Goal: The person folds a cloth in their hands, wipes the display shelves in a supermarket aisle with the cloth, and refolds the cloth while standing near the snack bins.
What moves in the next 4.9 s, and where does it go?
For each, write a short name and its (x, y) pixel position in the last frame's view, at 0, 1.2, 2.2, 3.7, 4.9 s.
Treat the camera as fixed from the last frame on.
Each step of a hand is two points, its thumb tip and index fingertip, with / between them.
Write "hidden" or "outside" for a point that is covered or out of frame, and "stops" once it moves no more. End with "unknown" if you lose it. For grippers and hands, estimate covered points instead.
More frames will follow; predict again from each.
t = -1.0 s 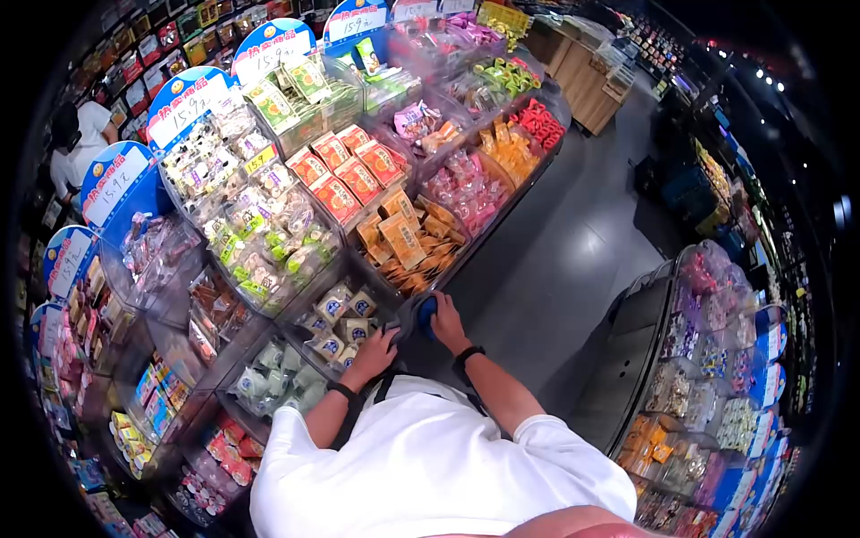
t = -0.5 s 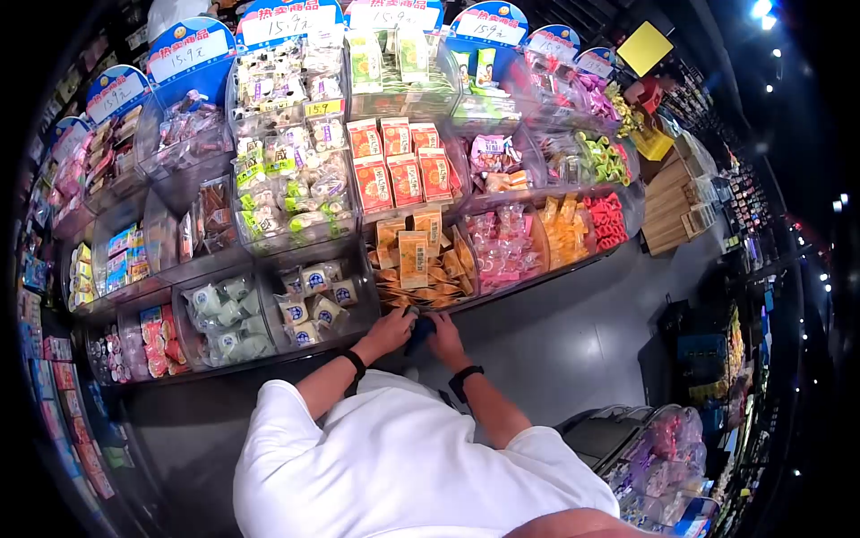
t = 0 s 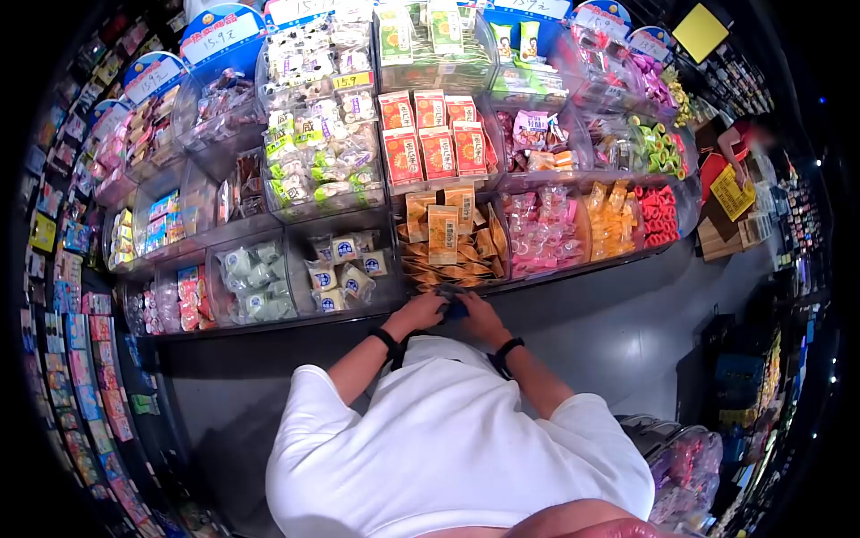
blue and grey cloth: (454, 309) (596, 215) (641, 212) (678, 289) (686, 248)
left hand: (442, 313)/(448, 301) (592, 220)/(599, 202) (638, 223)/(643, 202) (784, 280)/(782, 278) (764, 239)/(764, 234)
right hand: (467, 317)/(458, 294) (599, 216)/(597, 199) (645, 222)/(646, 205) (681, 290)/(680, 283) (686, 243)/(685, 231)

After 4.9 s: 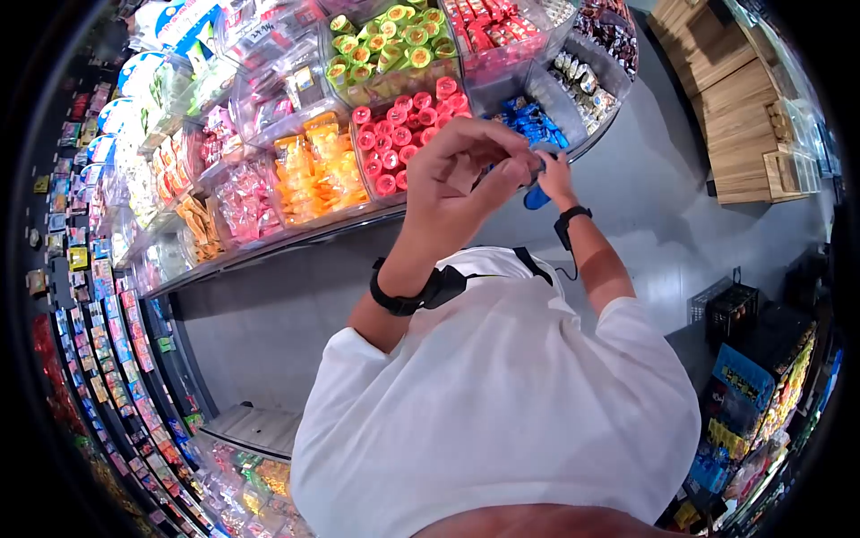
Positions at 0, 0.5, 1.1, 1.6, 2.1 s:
blue and grey cloth: (539, 182) (508, 202) (548, 159) (552, 74) (568, 98)
left hand: (516, 170)/(510, 146) (545, 138)/(547, 123) (545, 160)/(547, 163) (541, 61)/(543, 65) (563, 100)/(562, 100)
right hand: (542, 172)/(537, 150) (510, 185)/(500, 160) (550, 169)/(543, 147) (563, 66)/(556, 52) (576, 88)/(565, 79)

